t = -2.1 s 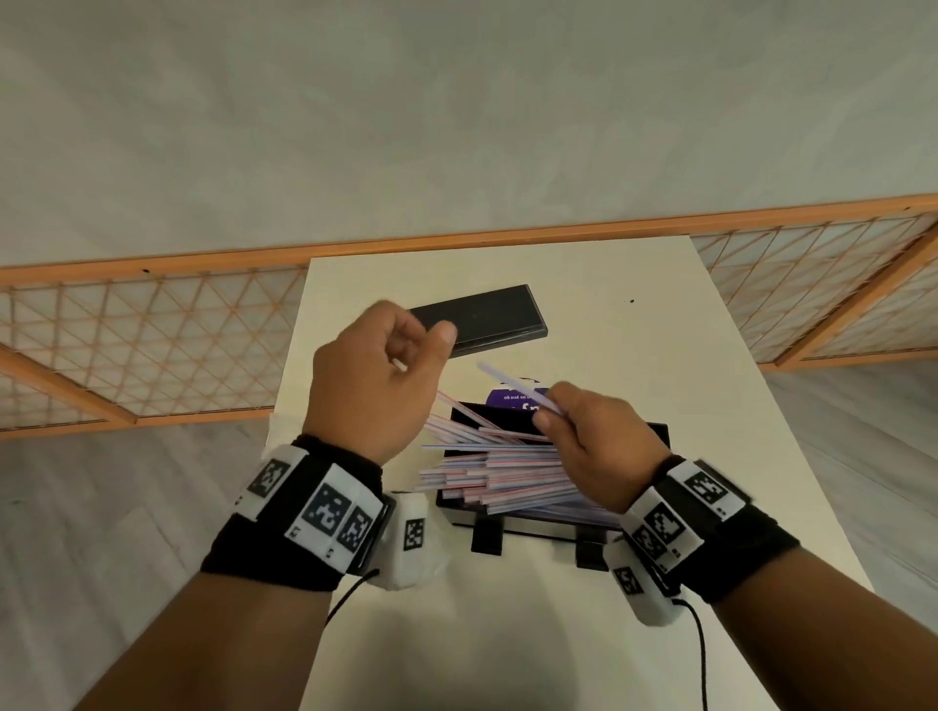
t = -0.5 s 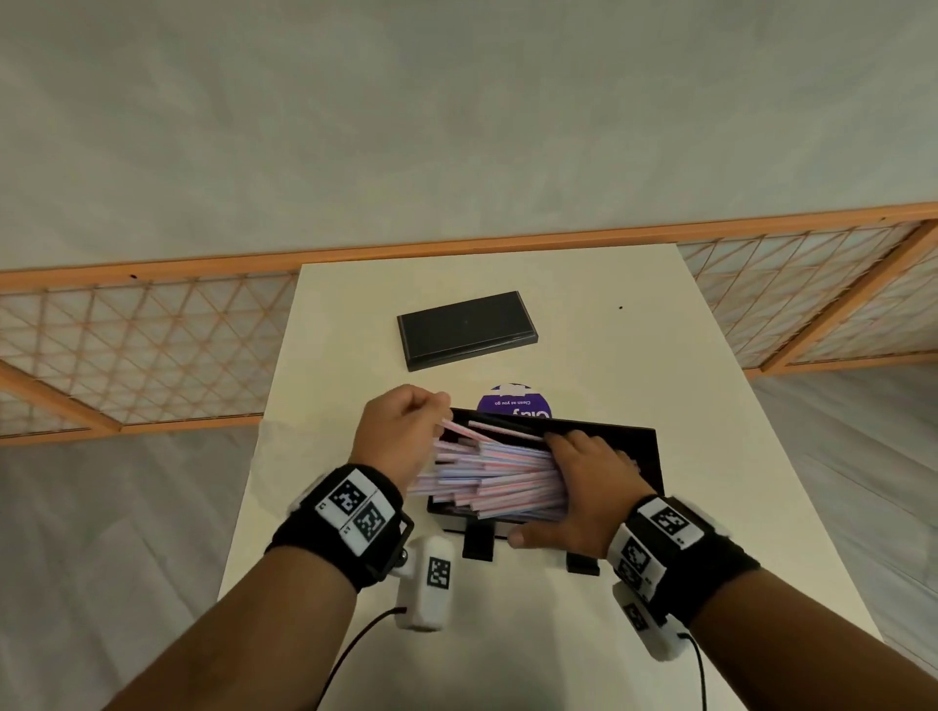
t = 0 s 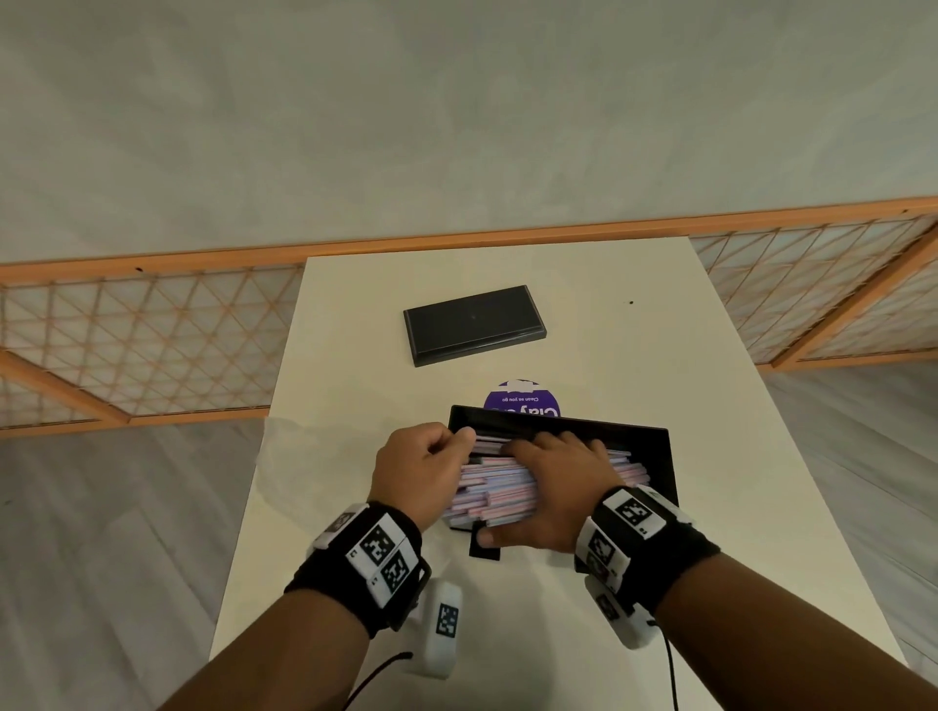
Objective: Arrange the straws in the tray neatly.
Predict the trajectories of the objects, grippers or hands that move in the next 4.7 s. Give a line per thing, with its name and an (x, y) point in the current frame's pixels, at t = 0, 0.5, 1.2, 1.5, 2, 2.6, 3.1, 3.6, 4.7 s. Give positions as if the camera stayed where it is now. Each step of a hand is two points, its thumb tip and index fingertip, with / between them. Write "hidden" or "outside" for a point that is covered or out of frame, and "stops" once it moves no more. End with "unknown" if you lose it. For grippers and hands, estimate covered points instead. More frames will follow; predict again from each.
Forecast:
bunch of pink and blue striped straws: (531, 481) (536, 473) (552, 484) (550, 483) (551, 480) (546, 490) (555, 476) hidden (549, 487)
left hand: (464, 426)/(453, 470) (435, 384)/(461, 407) (510, 381)/(509, 394) (471, 396)/(458, 408) (517, 459)/(523, 435) (530, 475)/(515, 463) (555, 413)/(541, 408) (552, 415)/(546, 422) (510, 414)/(468, 403)
right hand: (479, 537)/(502, 458) (444, 515)/(495, 461) (497, 539)/(537, 459) (488, 546)/(528, 453) (478, 544)/(531, 467) (537, 565)/(549, 479) (550, 526)/(550, 461) (545, 561)/(539, 472) (522, 555)/(555, 472)

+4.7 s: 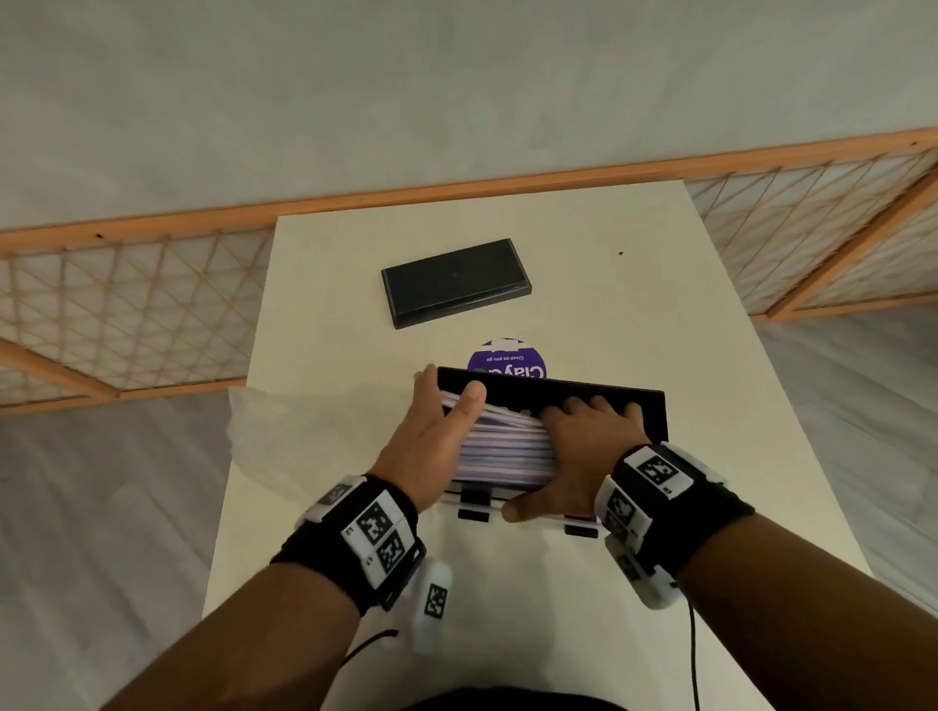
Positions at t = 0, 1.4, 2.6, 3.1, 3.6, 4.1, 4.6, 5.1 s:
bunch of pink and blue striped straws: (528, 447) (557, 452) (534, 446) (540, 449) (540, 457) (539, 458) (538, 459) (537, 466)
black rectangular straw tray: (547, 438) (551, 443) (547, 444) (544, 446) (544, 453) (543, 453) (545, 453) (542, 461)
left hand: (482, 373)/(445, 363) (518, 397)/(528, 385) (540, 455)/(514, 414) (563, 495)/(525, 425) (566, 503)/(524, 440) (563, 505)/(523, 443) (565, 507)/(523, 445) (564, 516)/(525, 452)
right hand: (501, 515)/(537, 431) (534, 553)/(535, 526) (523, 532)/(525, 429) (524, 521)/(544, 420) (538, 531)/(545, 442) stops

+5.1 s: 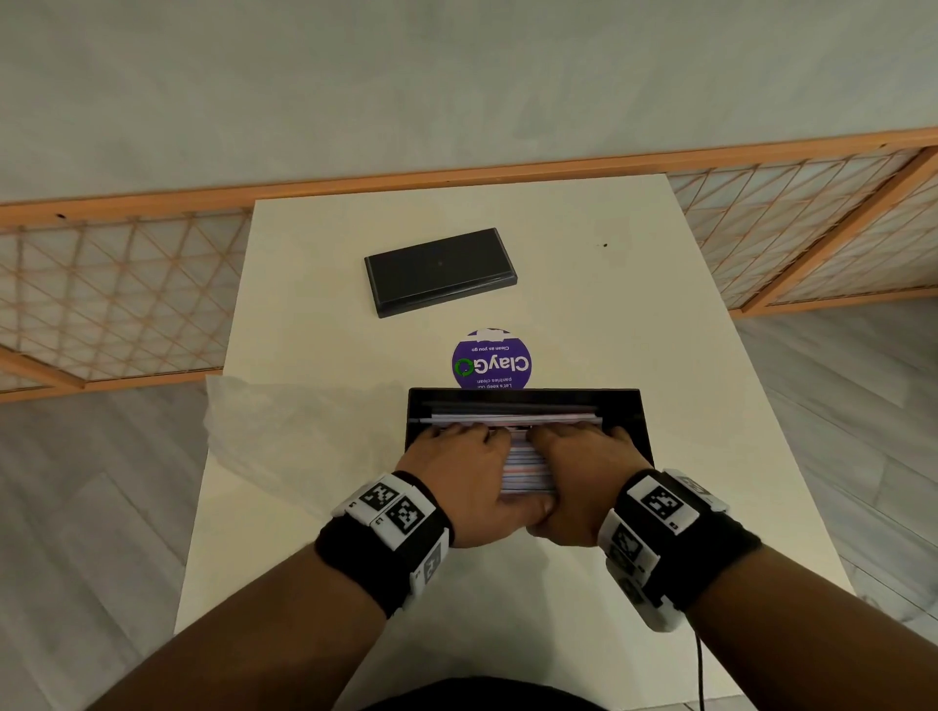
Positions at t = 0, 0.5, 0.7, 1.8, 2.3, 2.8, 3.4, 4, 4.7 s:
left hand: (550, 503)/(511, 441) (545, 503)/(509, 433) (545, 502)/(510, 435) (543, 502)/(505, 454) (545, 500)/(504, 451) (500, 516)/(489, 451) (510, 522)/(501, 447) stops
right hand: (523, 518)/(525, 434) (522, 517)/(526, 439) (524, 516)/(526, 443) (524, 520)/(526, 447) (525, 516)/(530, 453) (527, 521)/(548, 449) (528, 518)/(524, 434) (528, 523)/(528, 452) (530, 518)/(525, 456)

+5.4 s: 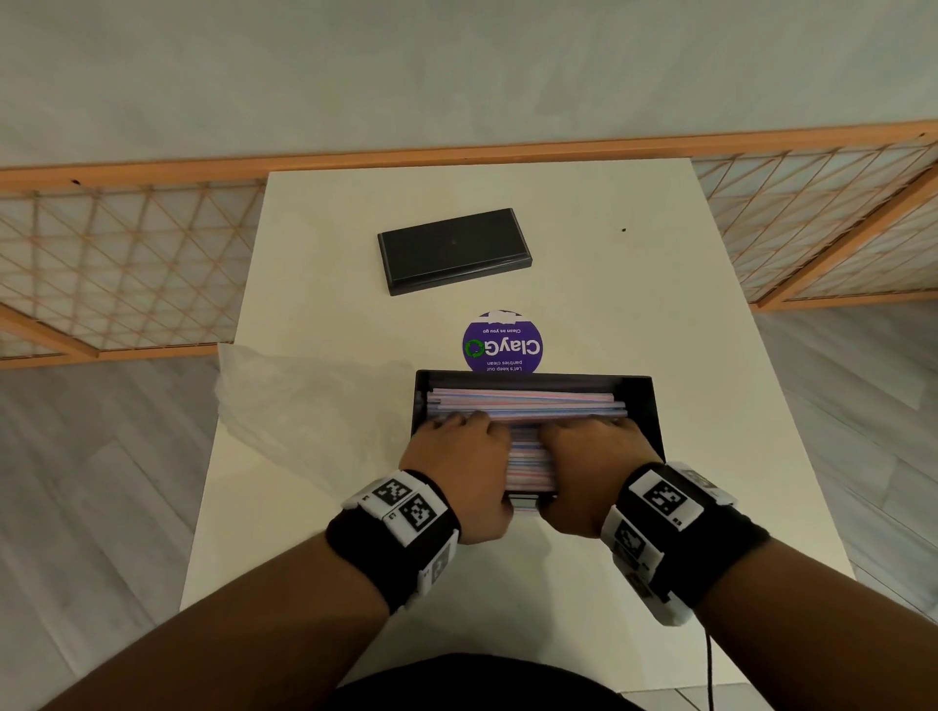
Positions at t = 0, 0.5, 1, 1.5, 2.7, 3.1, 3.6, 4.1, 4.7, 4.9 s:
left hand: (509, 491)/(501, 436) (511, 493)/(497, 442) (512, 492)/(498, 439) (509, 494)/(497, 442) (513, 495)/(501, 449) (517, 492)/(508, 443) (504, 491)/(497, 445) (503, 493)/(496, 448) (500, 495)/(492, 459) (503, 493)/(495, 452)
right hand: (541, 496)/(536, 435) (537, 497)/(540, 447) (537, 497)/(536, 442) (538, 497)/(538, 448) (535, 499)/(537, 457) (538, 496)/(535, 456) (538, 500)/(539, 451) (538, 494)/(539, 451) (536, 501)/(538, 457) (536, 496)/(537, 446)

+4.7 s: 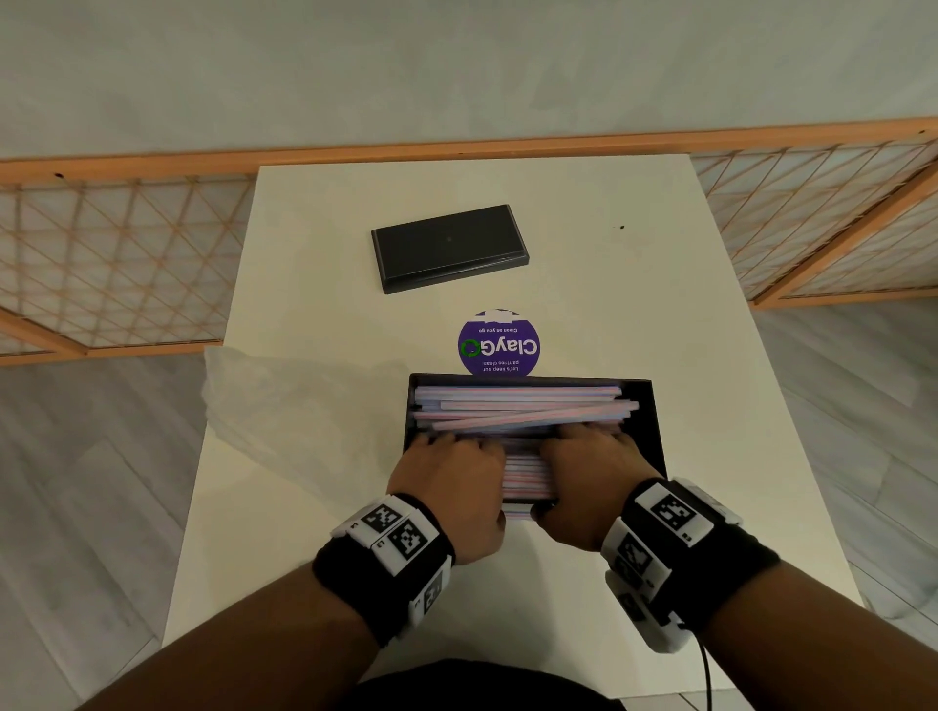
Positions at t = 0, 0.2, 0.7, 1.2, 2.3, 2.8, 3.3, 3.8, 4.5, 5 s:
left hand: (496, 500)/(488, 463) (499, 498)/(491, 456) (501, 495)/(494, 454) (501, 497)/(495, 454) (506, 498)/(503, 461) (503, 498)/(503, 444) (504, 499)/(500, 460) (504, 502)/(499, 466) (505, 500)/(504, 459) (506, 509)/(504, 474)

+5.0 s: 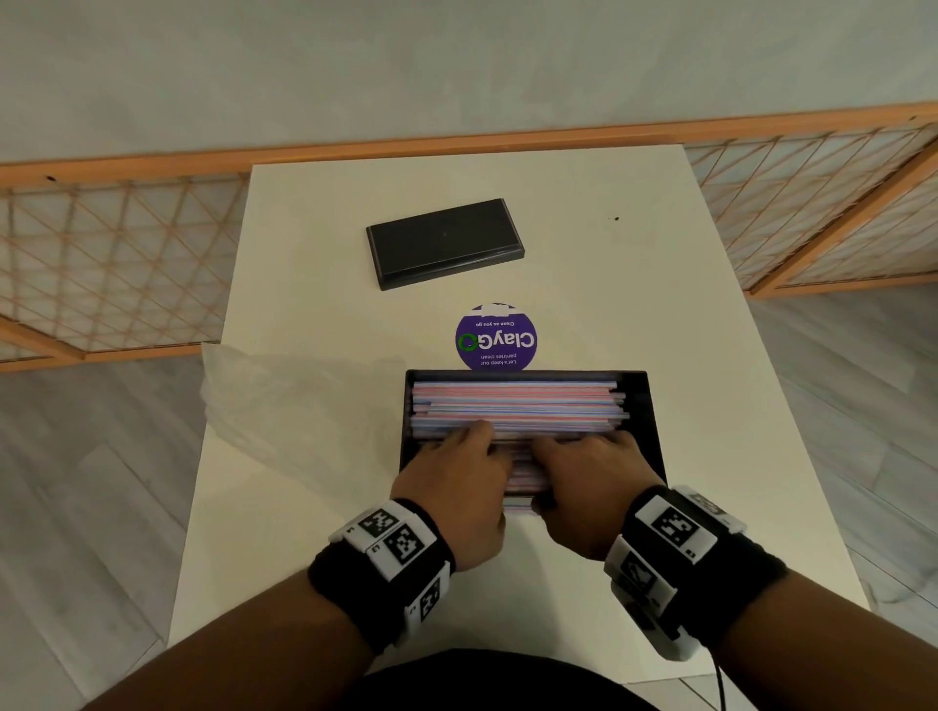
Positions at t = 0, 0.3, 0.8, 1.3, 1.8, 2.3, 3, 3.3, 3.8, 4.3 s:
single striped straw: hidden hidden hidden hidden hidden hidden (513, 490) (508, 493) (518, 434) (547, 445)
left hand: (506, 500)/(504, 465) (513, 497)/(516, 451) (502, 499)/(496, 470) (482, 503)/(485, 500) (490, 497)/(480, 497) (507, 501)/(486, 353) (491, 395)/(497, 372) (491, 391)/(488, 377) (453, 334)/(482, 357) (469, 437)/(447, 440)
right hand: (533, 495)/(534, 458) (521, 498)/(522, 461) (525, 500)/(530, 478) (544, 503)/(543, 499) (541, 505)/(539, 495) (488, 523)/(497, 415) (529, 517)/(522, 470) (538, 506)/(530, 496) (549, 477)/(562, 466) (540, 513)/(532, 485)

